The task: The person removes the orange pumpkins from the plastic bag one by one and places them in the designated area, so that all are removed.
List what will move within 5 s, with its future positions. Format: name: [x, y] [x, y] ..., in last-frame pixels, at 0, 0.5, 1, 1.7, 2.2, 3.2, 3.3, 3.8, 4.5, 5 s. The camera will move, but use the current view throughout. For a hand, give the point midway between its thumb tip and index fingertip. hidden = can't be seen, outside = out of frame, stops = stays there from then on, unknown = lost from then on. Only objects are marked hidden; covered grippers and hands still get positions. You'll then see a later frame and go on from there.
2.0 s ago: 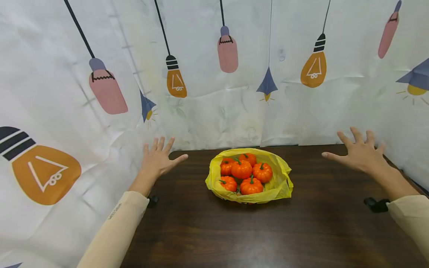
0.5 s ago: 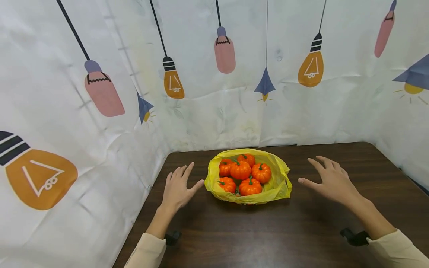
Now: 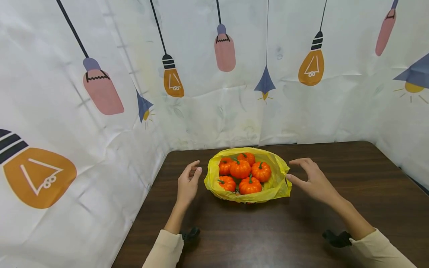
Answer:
small orange pumpkin: [240, 169] [240, 169] [240, 169] [240, 169] [240, 169] [239, 170] [240, 169] [243, 166] [248, 162] [257, 160]
left hand: [194, 165] [199, 165] [206, 166] stops
right hand: [284, 171] [267, 168] [250, 167] [240, 164] [236, 164] [234, 165] [234, 165] [237, 164] [243, 162] [252, 159]

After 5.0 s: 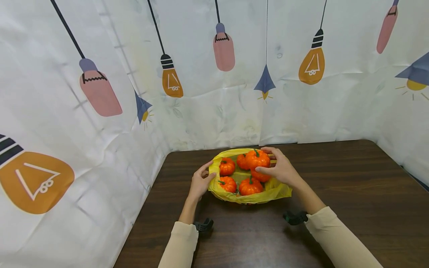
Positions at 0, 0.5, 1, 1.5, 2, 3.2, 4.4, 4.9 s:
small orange pumpkin: [257, 160] [270, 156] [281, 154] [290, 153] [298, 153] [302, 158] [299, 157] [297, 156]
right hand: [253, 159] [266, 155] [278, 154] [288, 151] [296, 152] [298, 156] [296, 156] [295, 156]

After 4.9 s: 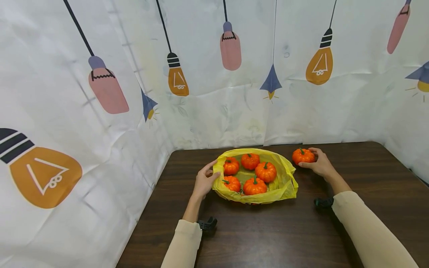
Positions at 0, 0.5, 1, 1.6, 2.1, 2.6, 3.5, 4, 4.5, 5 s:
right hand: [300, 157] [300, 156] [303, 156] [309, 146] [292, 147] [272, 159] [255, 179] [253, 183] [251, 185] [249, 187]

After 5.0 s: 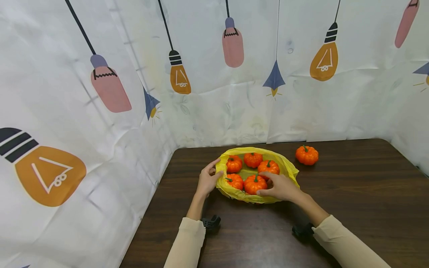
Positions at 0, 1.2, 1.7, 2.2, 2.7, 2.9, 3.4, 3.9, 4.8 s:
small orange pumpkin: [255, 185] [257, 176] [258, 171] [260, 170] [265, 165] [270, 161] [284, 152] [299, 148] [323, 149]
right hand: [252, 185] [256, 176] [257, 171] [259, 170] [265, 164] [270, 160] [285, 151] [301, 145] [325, 146]

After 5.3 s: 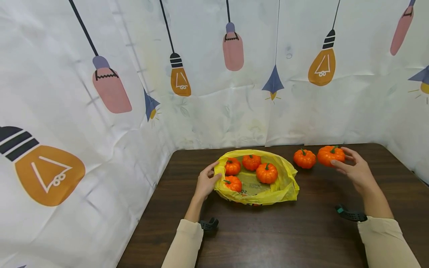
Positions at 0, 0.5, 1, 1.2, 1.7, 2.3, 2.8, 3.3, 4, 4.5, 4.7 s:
right hand: [332, 154] [334, 160] [331, 162] [331, 161] [332, 160] [331, 158] [331, 158] [332, 151] [273, 164] [262, 170] [261, 170]

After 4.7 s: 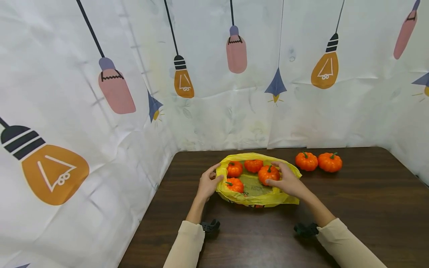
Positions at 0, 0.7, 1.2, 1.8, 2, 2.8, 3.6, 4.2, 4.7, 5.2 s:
small orange pumpkin: [269, 176] [266, 178] [263, 180] [263, 181] [263, 180] [267, 171] [281, 161] [293, 157] [302, 157] [308, 160]
right hand: [264, 172] [261, 176] [261, 180] [260, 181] [261, 179] [265, 171] [280, 161] [292, 156] [302, 156] [309, 159]

